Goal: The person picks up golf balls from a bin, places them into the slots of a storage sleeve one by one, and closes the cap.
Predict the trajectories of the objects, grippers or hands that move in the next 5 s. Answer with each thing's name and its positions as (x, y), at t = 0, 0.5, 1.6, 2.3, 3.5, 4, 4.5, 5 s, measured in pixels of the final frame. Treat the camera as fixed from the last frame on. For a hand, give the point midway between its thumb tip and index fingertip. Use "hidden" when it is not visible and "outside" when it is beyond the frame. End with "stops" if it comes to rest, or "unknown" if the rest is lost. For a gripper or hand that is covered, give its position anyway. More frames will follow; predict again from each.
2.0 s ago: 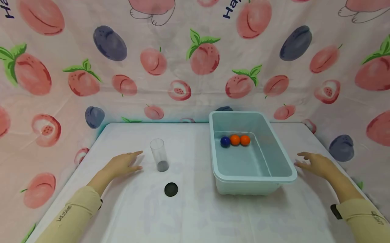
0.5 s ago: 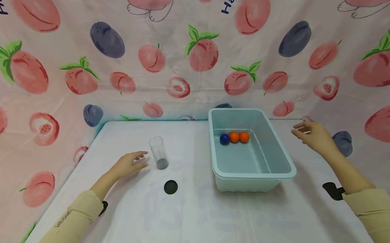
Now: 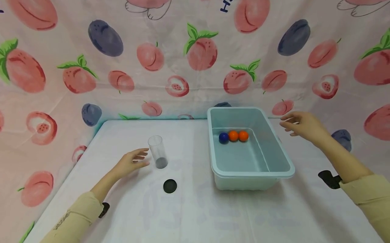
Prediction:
left hand: (150, 155) (153, 154) (159, 150) stops
right hand: (280, 122) (264, 121) (239, 119) (231, 122) (228, 132) (221, 135) stops

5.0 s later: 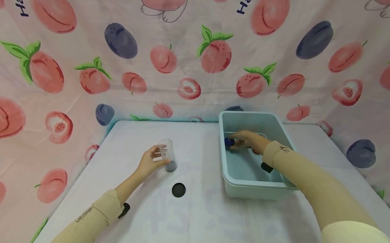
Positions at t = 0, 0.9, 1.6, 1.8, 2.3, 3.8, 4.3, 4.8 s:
clear plastic tube: (168, 155) (175, 153) (186, 148) (189, 145) (194, 141) (203, 140) stops
blue golf ball: (229, 142) (233, 132) (232, 127) (233, 125) (233, 122) (218, 126) (196, 153) (197, 153)
left hand: (169, 153) (177, 150) (188, 145) (191, 142) (197, 138) (208, 136) (206, 137) (205, 137)
right hand: (232, 138) (238, 127) (237, 121) (237, 120) (236, 116) (225, 121) (227, 120) (232, 122)

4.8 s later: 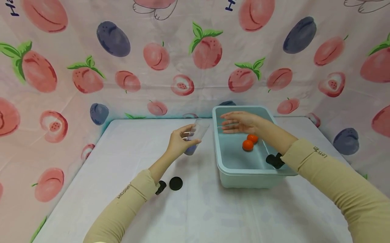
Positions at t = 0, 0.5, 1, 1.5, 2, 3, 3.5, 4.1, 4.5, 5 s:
orange golf ball: (248, 145) (248, 145) (248, 145) (248, 145) (248, 145) (238, 146) (232, 145) (231, 137) (230, 131) (227, 123)
right hand: (224, 117) (229, 120) (234, 122) (239, 126) (241, 131) (234, 140) (229, 143) (229, 135) (229, 129) (226, 120)

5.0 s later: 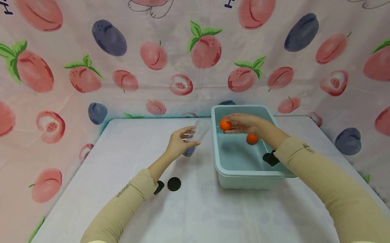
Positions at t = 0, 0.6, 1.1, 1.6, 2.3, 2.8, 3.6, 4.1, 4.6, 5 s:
orange golf ball: (225, 124) (223, 119) (217, 121) (199, 137) (199, 138) (197, 139) (195, 140) (194, 140) (193, 140) (191, 141)
orange golf ball: (252, 138) (252, 138) (252, 138) (252, 138) (252, 138) (252, 138) (252, 138) (252, 138) (243, 142) (237, 145)
right hand: (225, 120) (223, 114) (218, 116) (221, 114) (232, 116) (239, 120) (250, 127) (250, 129) unknown

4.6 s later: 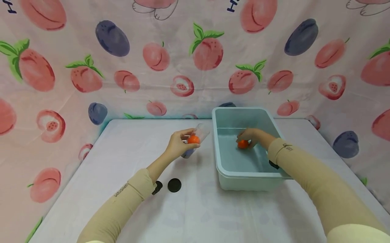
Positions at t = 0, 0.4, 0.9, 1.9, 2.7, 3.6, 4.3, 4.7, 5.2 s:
orange golf ball: (244, 143) (237, 146) (233, 140) (233, 129) (232, 122) (219, 122) (206, 132) (203, 131) (197, 132)

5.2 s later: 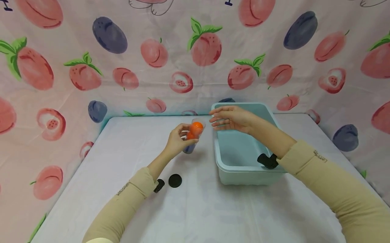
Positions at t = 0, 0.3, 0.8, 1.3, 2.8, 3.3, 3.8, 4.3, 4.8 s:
clear plastic tube: (193, 136) (191, 136) (184, 139) (176, 141) (156, 150) (152, 150) stops
blue golf ball: (189, 146) (190, 147) (182, 149) (175, 151) (158, 160) stops
orange golf ball: (192, 136) (190, 136) (183, 139) (175, 140) (156, 150) (152, 151) stops
orange golf ball: (196, 128) (191, 127) (185, 130) (176, 132) (154, 142) (149, 143) stops
left hand: (196, 133) (192, 134) (186, 135) (178, 137) (157, 148) (154, 149) (152, 150) stops
right hand: (212, 115) (212, 117) (208, 129) (197, 148) (178, 170) (175, 175) (173, 178) (172, 180) (173, 182)

